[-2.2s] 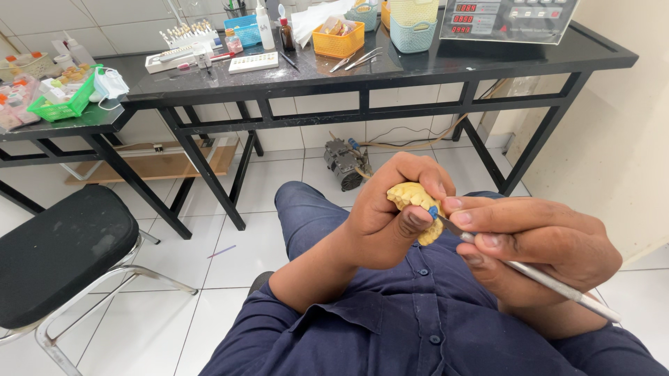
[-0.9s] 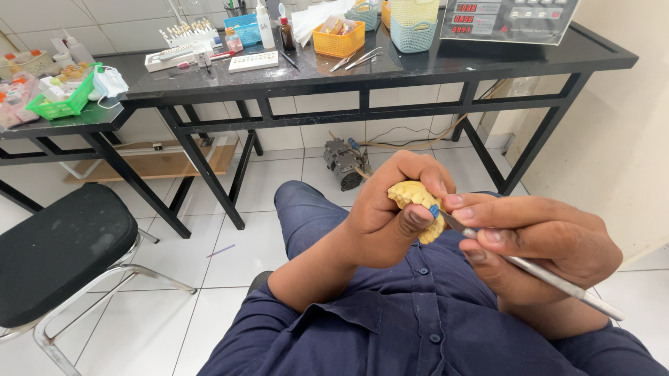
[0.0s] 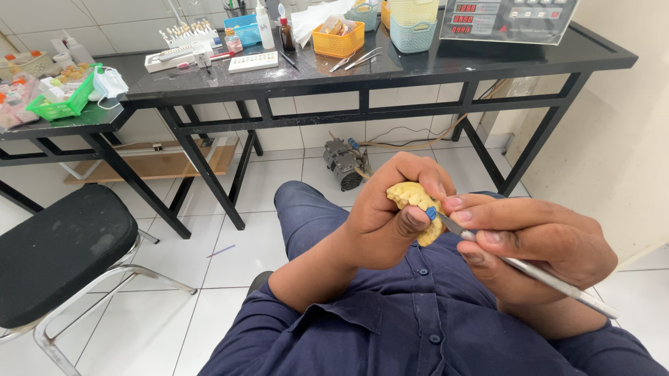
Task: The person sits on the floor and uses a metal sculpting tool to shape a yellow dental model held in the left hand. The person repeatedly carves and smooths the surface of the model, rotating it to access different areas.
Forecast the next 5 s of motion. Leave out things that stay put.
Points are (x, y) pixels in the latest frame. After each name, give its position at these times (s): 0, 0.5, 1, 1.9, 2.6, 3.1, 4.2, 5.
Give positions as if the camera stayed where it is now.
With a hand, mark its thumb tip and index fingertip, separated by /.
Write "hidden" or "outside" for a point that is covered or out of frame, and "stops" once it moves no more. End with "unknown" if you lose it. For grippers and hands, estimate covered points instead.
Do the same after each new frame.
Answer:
yellow dental model with blue wax tooth: (420, 203) (420, 203) (419, 202) (418, 200) (419, 201) (418, 198) (416, 197) (441, 221)
metal sculpting knife: (526, 267) (524, 267) (522, 266) (519, 268) (519, 268) (517, 266) (515, 265) (560, 261)
left hand: (418, 218)/(433, 197) (418, 219)/(433, 197) (418, 215)/(432, 196) (417, 216)/(432, 195) (417, 216)/(432, 196) (418, 212)/(433, 192) (416, 213)/(431, 191) (445, 238)/(459, 203)
right hand: (459, 241)/(490, 233) (456, 242)/(487, 231) (455, 244)/(483, 233) (450, 249)/(481, 237) (450, 248)/(482, 236) (447, 246)/(480, 236) (461, 252)/(488, 240) (512, 217)/(476, 183)

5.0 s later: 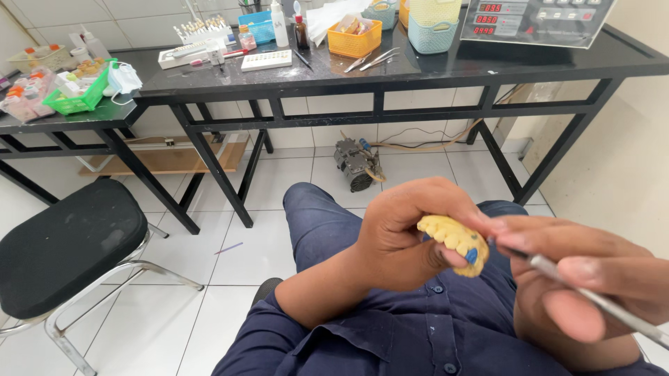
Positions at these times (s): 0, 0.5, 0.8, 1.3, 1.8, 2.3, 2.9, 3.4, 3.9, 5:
yellow dental model with blue wax tooth: (457, 239) (461, 206) (462, 209) (445, 205) (443, 198) (432, 230) (420, 239) (410, 234) (402, 230) (437, 196)
metal sculpting knife: (585, 291) (553, 240) (553, 244) (541, 241) (585, 247) (580, 242) (513, 259) (500, 251) (490, 252) (496, 229)
left hand: (461, 258)/(476, 221) (479, 214)/(472, 187) (483, 209)/(476, 183) (463, 206)/(452, 177) (448, 206)/(434, 175) (411, 207)/(430, 211) (433, 205)/(437, 202) (417, 199)/(425, 193) (402, 188)/(413, 188) (391, 188)/(430, 178)
right hand: (534, 241)/(495, 201) (494, 227)/(509, 194) (489, 217)/(502, 193) (477, 213)/(490, 199) (566, 236)/(533, 225) (546, 219)/(561, 195) (462, 242)/(487, 230) (456, 237)/(477, 230) (447, 238)/(470, 237) (435, 234)/(470, 216)

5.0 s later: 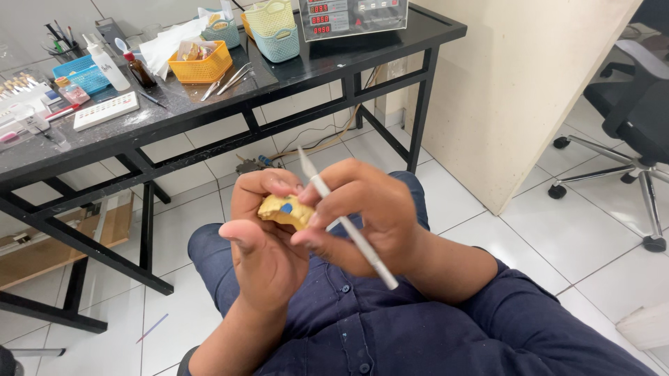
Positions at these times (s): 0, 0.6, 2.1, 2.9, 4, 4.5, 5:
yellow dental model with blue wax tooth: (286, 211) (283, 195) (97, 361) (105, 375) (130, 368) (199, 296) (280, 206)
metal sculpting knife: (347, 221) (362, 200) (295, 305) (258, 328) (256, 364) (310, 274) (381, 242)
left hand: (233, 224)/(280, 194) (294, 201)/(271, 175) (120, 351)/outside (125, 366)/outside (146, 355)/outside (193, 299)/(179, 271) (275, 203)/(254, 195)
right hand: (298, 248)/(318, 219) (318, 209)/(335, 189) (255, 309)/(239, 293) (239, 342)/(226, 320) outside/(227, 335) (277, 292)/(291, 257) (333, 234)/(333, 202)

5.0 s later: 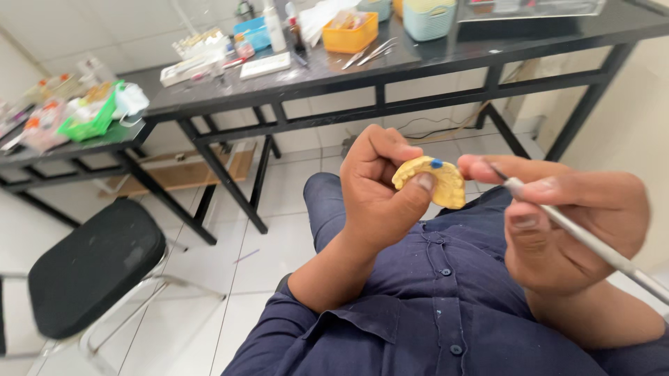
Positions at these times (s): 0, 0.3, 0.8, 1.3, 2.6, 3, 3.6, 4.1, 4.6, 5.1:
yellow dental model with blue wax tooth: (433, 176) (438, 172) (442, 162) (444, 200) (439, 196) (431, 191) (418, 202) (416, 203) (412, 209) (412, 212)
metal sculpting knife: (578, 232) (553, 239) (568, 243) (551, 286) (564, 278) (555, 281) (530, 282) (520, 282) (510, 290) (508, 292)
left hand: (427, 173)/(411, 161) (435, 167)/(417, 152) (453, 174)/(438, 138) (455, 194)/(448, 195) (451, 193)/(440, 182) (435, 190)/(430, 164) (404, 200)/(431, 170) (404, 199)/(426, 174) (405, 204)/(426, 189) (406, 207)/(425, 194)
right hand: (515, 211)/(524, 180) (501, 211)/(512, 189) (513, 211)/(525, 189) (495, 258)/(519, 238) (510, 265)/(524, 231) (496, 260)/(526, 238) (469, 261)/(506, 248) (455, 255)/(499, 248) (449, 262)/(500, 261) (447, 268)/(491, 262)

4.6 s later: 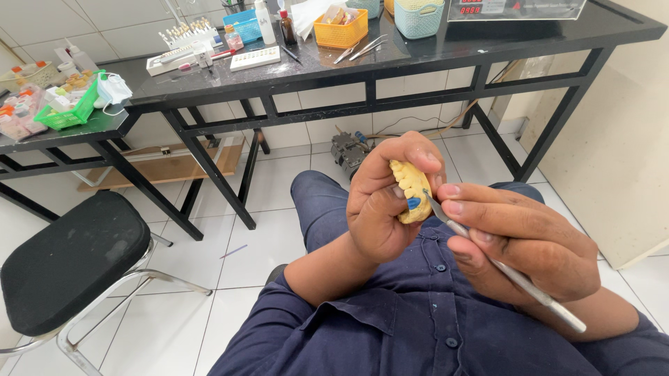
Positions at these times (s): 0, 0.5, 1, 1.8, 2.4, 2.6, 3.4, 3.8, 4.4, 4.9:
yellow dental model with blue wax tooth: (413, 190) (413, 193) (410, 194) (409, 196) (408, 196) (409, 198) (410, 195) (409, 195) (409, 194) (427, 194)
metal sculpting knife: (506, 267) (503, 270) (498, 270) (496, 272) (494, 270) (493, 270) (495, 266) (493, 266) (491, 262) (553, 251)
left hand: (407, 185)/(427, 170) (407, 188)/(427, 175) (403, 192)/(421, 179) (401, 194)/(419, 181) (399, 193)/(417, 176) (401, 192)/(421, 182) (400, 190)/(416, 180) (403, 192)/(417, 180) (400, 192)/(416, 181) (412, 192)/(427, 162)
right hand: (447, 241)/(497, 240) (445, 247)/(488, 242) (441, 246)/(483, 242) (441, 247)/(483, 242) (440, 248)/(483, 242) (441, 247)/(480, 241) (444, 245)/(486, 240) (444, 245)/(485, 240) (445, 242)/(483, 237) (519, 249)/(535, 209)

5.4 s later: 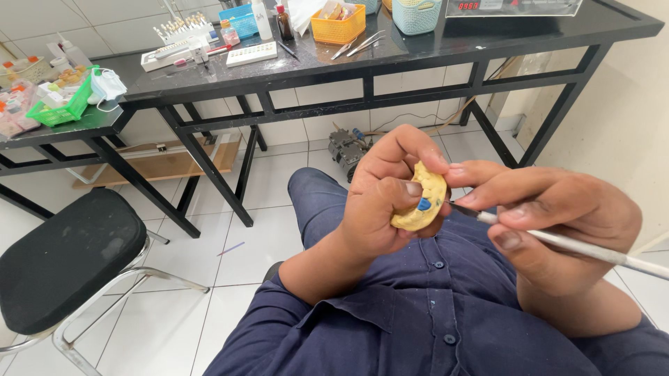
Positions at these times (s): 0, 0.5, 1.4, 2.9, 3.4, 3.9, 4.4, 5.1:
yellow dental model with blue wax tooth: (425, 200) (426, 203) (425, 203) (426, 203) (428, 200) (432, 186) (409, 173) (337, 173)
metal sculpting knife: (559, 241) (557, 242) (557, 240) (558, 239) (563, 238) (527, 207) (506, 204) (513, 266)
left hand: (414, 185)/(428, 173) (414, 187)/(427, 176) (414, 186)/(427, 176) (416, 187)/(426, 178) (416, 184)/(427, 172) (417, 175)/(426, 150) (391, 160)/(398, 139) (330, 178)/(312, 153)
right hand: (498, 224)/(518, 218) (497, 222)/(512, 217) (496, 220)/(511, 215) (497, 216)/(511, 213) (507, 220)/(519, 213) (473, 176)/(493, 170) (457, 179)/(474, 176) (455, 265)/(460, 236)

